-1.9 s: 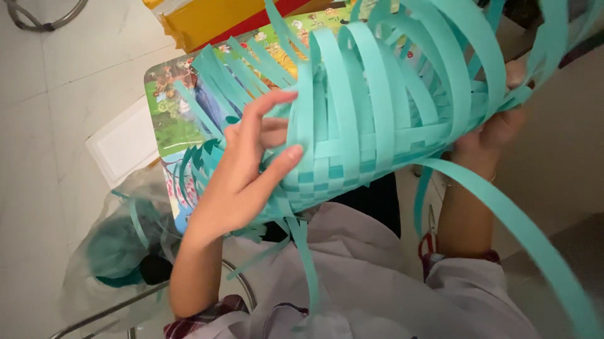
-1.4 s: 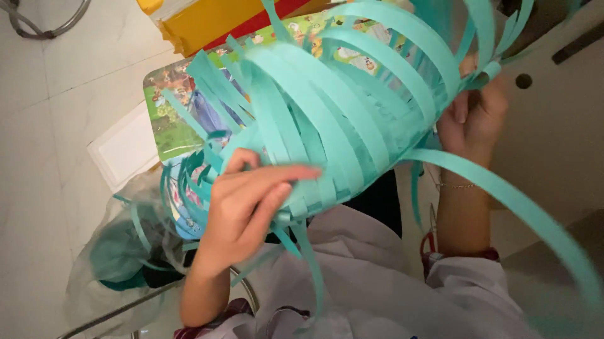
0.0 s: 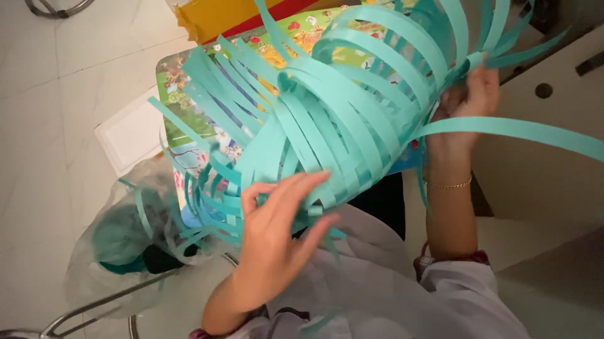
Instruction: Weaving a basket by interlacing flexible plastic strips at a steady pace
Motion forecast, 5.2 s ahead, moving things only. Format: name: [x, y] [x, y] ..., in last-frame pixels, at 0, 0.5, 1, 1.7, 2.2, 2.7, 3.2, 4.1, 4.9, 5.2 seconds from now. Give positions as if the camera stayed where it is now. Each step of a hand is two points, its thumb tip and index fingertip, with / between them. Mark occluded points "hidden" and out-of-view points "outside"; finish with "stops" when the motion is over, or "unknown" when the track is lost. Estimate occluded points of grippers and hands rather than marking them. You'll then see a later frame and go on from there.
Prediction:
partly woven turquoise plastic-strip basket: [330, 141] [328, 139] [324, 142] [319, 147] [319, 146] [319, 146] [319, 148] [326, 148] stops
left hand: [337, 216]/[320, 176] [324, 192]/[319, 192] [324, 189]/[327, 192] [323, 209]/[332, 206] [301, 168]/[299, 145] [291, 198]/[303, 196] [330, 209]/[342, 228] [320, 170]/[340, 158] [354, 184]/[298, 164] [360, 185]/[299, 171]
right hand: [479, 63]/[470, 60] [463, 56]/[457, 59] [356, 204]/[357, 194] [337, 197]/[348, 172] [338, 183]/[342, 157] [337, 176]/[346, 167] [344, 156]/[363, 161] [339, 173]/[356, 167] [335, 180]/[350, 178] [331, 185]/[345, 189]

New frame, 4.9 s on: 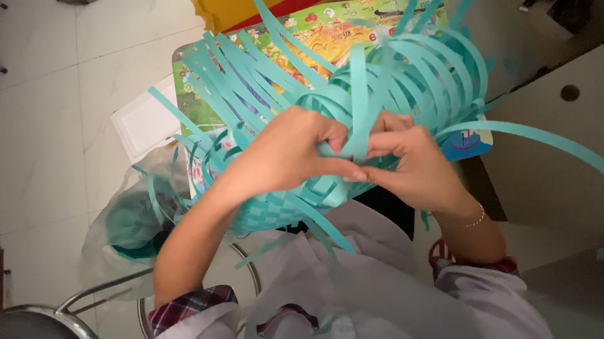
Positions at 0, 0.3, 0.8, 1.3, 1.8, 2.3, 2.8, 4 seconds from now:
left hand: [368, 177]/[313, 155] [375, 179]/[313, 162] [347, 172]/[341, 161] [346, 172]/[337, 156] [348, 178]/[310, 152] [347, 179]/[338, 158] [346, 172]/[325, 178] [350, 196]/[323, 199]
right hand: [349, 173]/[364, 172] [344, 178]/[358, 182] [349, 172]/[356, 169] [359, 158]/[369, 178] [356, 167]/[363, 185] [359, 170]/[373, 183] [365, 161]/[379, 176] [364, 176]/[371, 174]

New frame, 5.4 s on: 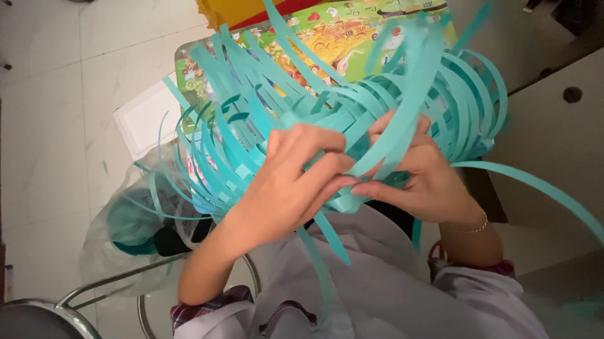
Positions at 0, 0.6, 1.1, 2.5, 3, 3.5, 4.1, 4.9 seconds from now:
left hand: [350, 176]/[344, 169] [340, 141]/[332, 149] [342, 149]/[345, 158] [323, 173]/[326, 176] [313, 181]/[324, 189] [305, 203]/[332, 216] [325, 209]/[325, 200] [321, 204]/[328, 204]
right hand: [356, 194]/[363, 187] [357, 171]/[352, 177] [352, 165]/[345, 159] [357, 168]/[384, 134] [413, 182]/[443, 167] [355, 219]/[357, 205] [344, 217]/[345, 221] [374, 178]/[361, 169]

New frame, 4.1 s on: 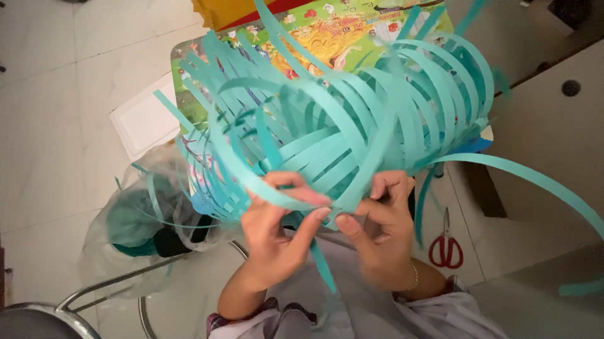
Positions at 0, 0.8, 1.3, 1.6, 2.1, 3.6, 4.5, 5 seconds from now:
partly woven turquoise plastic-strip basket: [342, 146] [339, 147] [334, 143] [335, 143] [336, 145] [329, 143] [331, 147] [335, 147]
left hand: [323, 209]/[323, 199] [319, 203]/[326, 203] [314, 194]/[321, 196] [322, 203]/[331, 201] [315, 208]/[336, 203] [310, 196]/[314, 198] [316, 196]/[320, 204] [320, 198]/[296, 188]
right hand: [342, 216]/[343, 220] [372, 176]/[359, 167] [352, 189]/[334, 190] [350, 202]/[333, 192] [345, 205]/[364, 202] [360, 183]/[349, 181] [338, 212]/[333, 198] [340, 194]/[342, 187]

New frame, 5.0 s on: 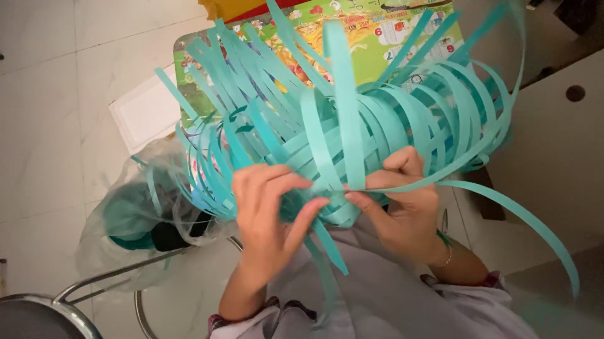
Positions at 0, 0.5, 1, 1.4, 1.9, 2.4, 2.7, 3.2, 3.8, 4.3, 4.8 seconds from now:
left hand: [328, 197]/[304, 187] [321, 197]/[322, 184] [324, 198]/[322, 191] [299, 210]/[311, 218] [304, 194]/[328, 200] [325, 184]/[338, 171] [329, 180]/[339, 161] [314, 180]/[308, 179] [326, 185]/[329, 181] [334, 180]/[333, 169] [333, 176]/[342, 194]
right hand: [348, 194]/[349, 187] [349, 192]/[352, 189] [348, 189]/[354, 186] [349, 179]/[361, 177] [348, 178]/[350, 174] [348, 181]/[355, 175] [347, 183]/[358, 179] [351, 179]/[353, 173] [350, 184]/[361, 183] [349, 178]/[352, 179] [353, 167]/[355, 165]

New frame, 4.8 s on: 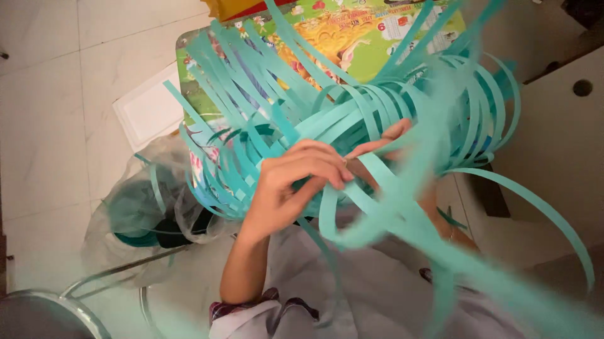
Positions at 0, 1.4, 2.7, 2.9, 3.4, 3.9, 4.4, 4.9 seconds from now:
left hand: [335, 172]/[344, 190] [336, 168]/[336, 147] [341, 176]/[327, 159] [338, 176]/[323, 161] [339, 170]/[321, 161] [332, 173]/[337, 177] [329, 173]/[347, 181] [336, 177]/[352, 171]
right hand: [355, 163]/[357, 161] [344, 173]/[358, 175] [347, 173]/[361, 182] [348, 175]/[362, 187] [349, 171]/[358, 180] [352, 173]/[350, 175] [351, 180]/[355, 179] [347, 181]/[357, 174]

